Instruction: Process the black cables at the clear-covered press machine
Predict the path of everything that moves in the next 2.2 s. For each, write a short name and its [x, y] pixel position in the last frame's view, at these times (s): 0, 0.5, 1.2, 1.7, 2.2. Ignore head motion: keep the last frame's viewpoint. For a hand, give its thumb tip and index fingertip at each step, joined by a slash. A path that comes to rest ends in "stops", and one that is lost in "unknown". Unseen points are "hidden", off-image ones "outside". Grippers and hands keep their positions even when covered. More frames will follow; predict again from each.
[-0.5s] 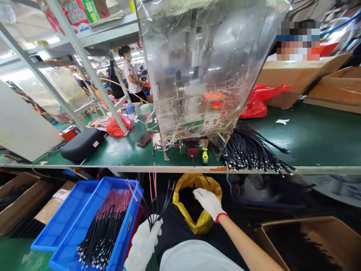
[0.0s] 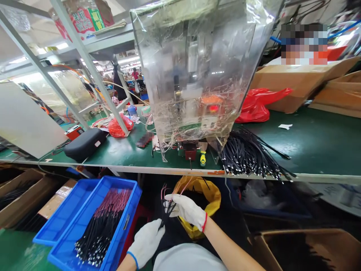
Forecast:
black cables with pink wire ends: [165, 215] [169, 213] [161, 214] [155, 215] [143, 221]
right hand: [173, 197]/[167, 198] [181, 183]/[174, 187] [209, 156]/[203, 161] [168, 196]/[164, 201] [204, 160]/[199, 165]

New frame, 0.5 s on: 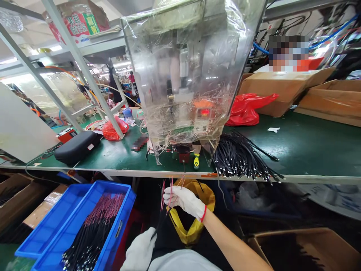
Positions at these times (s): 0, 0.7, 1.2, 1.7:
black cables with pink wire ends: [162, 218] [153, 220] [147, 220] [135, 227]
right hand: [173, 187]/[167, 191] [201, 159]/[196, 164] [161, 200]/[157, 205] [196, 163]/[192, 169]

